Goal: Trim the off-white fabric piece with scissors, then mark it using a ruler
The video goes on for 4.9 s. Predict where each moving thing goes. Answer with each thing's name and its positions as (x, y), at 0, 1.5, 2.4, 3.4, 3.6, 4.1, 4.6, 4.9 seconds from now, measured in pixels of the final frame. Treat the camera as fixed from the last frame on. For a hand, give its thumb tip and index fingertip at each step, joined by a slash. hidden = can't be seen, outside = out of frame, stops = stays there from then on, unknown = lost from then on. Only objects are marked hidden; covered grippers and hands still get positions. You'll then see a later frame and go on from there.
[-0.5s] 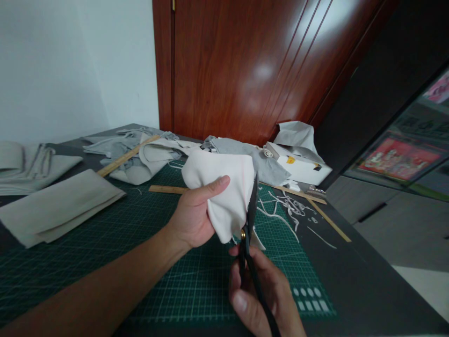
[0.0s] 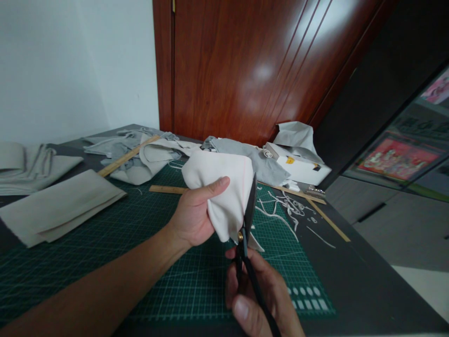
left hand: (233, 179)/(240, 170) (236, 181)/(242, 174) (238, 182)/(237, 165) (238, 183)/(236, 164) (238, 183)/(234, 164) stops
right hand: (232, 308)/(228, 254) (238, 305)/(226, 257) (240, 304)/(228, 258) (242, 298)/(228, 265) (238, 296)/(228, 266) (237, 304)/(227, 264) stops

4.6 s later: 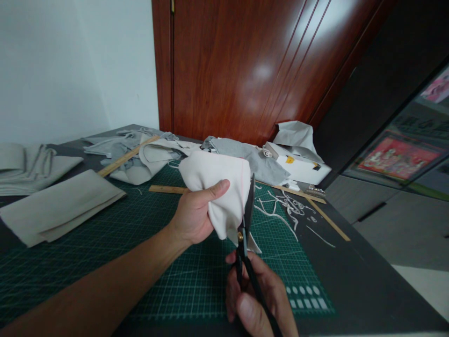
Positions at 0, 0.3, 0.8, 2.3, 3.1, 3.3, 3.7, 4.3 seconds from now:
right hand: (236, 304)/(226, 261) (236, 303)/(225, 262) (234, 299)/(224, 263) (228, 281)/(224, 259) (231, 279)/(228, 264) (230, 280)/(227, 264) (228, 283)/(228, 266) (227, 283)/(228, 269)

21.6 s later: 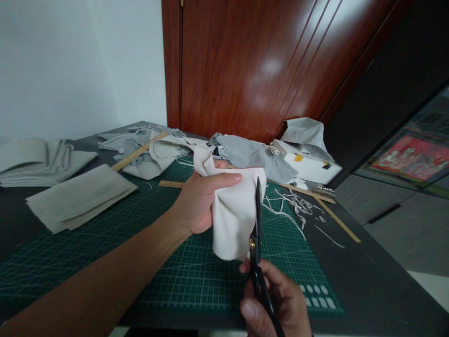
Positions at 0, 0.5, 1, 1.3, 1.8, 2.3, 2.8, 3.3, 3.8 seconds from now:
off-white fabric piece: (232, 204) (232, 208) (234, 211) (235, 213) (237, 216) (235, 216) (230, 221) (231, 218) (228, 217)
left hand: (249, 178)/(218, 183) (256, 191)/(233, 186) (249, 192)/(229, 185) (250, 193)/(229, 185) (246, 192)/(235, 186) (245, 199)/(231, 187) (238, 203)/(243, 185) (259, 195)/(244, 190) (255, 191)/(241, 186)

